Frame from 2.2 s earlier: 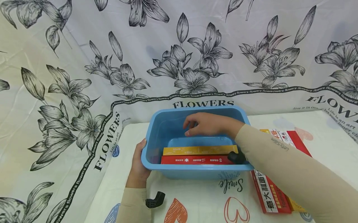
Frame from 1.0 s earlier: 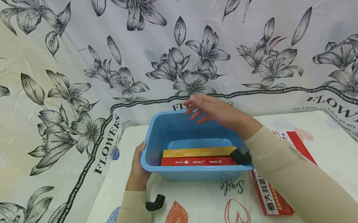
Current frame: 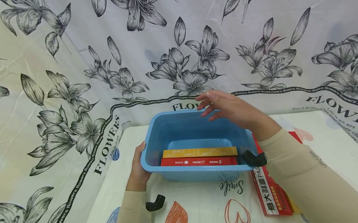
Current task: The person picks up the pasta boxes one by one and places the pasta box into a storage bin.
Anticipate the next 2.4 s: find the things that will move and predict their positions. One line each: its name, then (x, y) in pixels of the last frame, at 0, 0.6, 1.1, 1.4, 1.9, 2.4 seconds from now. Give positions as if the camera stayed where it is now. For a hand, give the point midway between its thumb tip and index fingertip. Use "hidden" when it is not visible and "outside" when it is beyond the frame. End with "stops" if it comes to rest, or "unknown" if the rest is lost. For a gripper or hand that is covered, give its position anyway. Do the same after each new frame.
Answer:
right hand: (198, 99) (214, 100) (229, 103) (239, 105) (257, 106) (266, 111)

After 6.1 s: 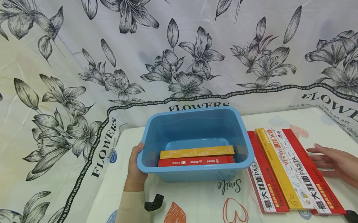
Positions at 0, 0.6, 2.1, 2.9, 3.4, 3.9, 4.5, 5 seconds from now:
red and white pasta box: (307, 169) (307, 166) (308, 164) hidden hidden hidden (301, 144) (292, 137)

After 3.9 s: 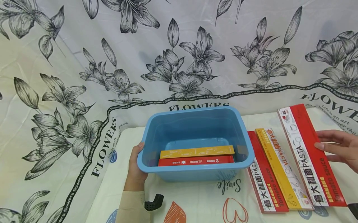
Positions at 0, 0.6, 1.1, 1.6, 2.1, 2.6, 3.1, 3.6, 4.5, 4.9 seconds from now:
red and white pasta box: hidden (301, 148) (292, 141) (280, 131) (270, 124) (258, 118) (249, 112) (237, 108) (210, 112) (201, 116)

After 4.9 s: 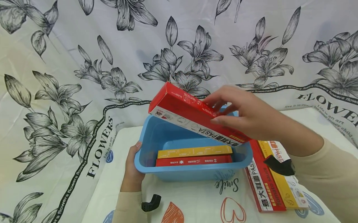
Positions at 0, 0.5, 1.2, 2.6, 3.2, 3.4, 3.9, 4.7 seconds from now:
red and white pasta box: (200, 116) (193, 119) (187, 119) (188, 129) (191, 134) (190, 134) (191, 139) (191, 139)
right hand: (205, 112) (193, 114) (181, 113) (178, 125) (180, 131) (180, 132) (180, 136) (181, 137)

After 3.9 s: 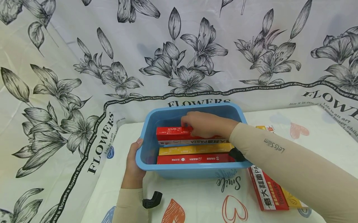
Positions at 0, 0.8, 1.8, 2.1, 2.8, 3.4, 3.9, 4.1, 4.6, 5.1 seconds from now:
right hand: (182, 133) (183, 135) (181, 129) (181, 122) (195, 92) (203, 82) (225, 79) (231, 80) (246, 91) (258, 103)

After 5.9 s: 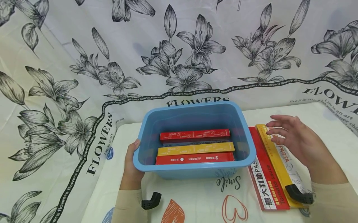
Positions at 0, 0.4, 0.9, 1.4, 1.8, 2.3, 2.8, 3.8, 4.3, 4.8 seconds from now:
right hand: (278, 119) (285, 119) (294, 123) (296, 129) (293, 132) (284, 135) (282, 140) (279, 150) stops

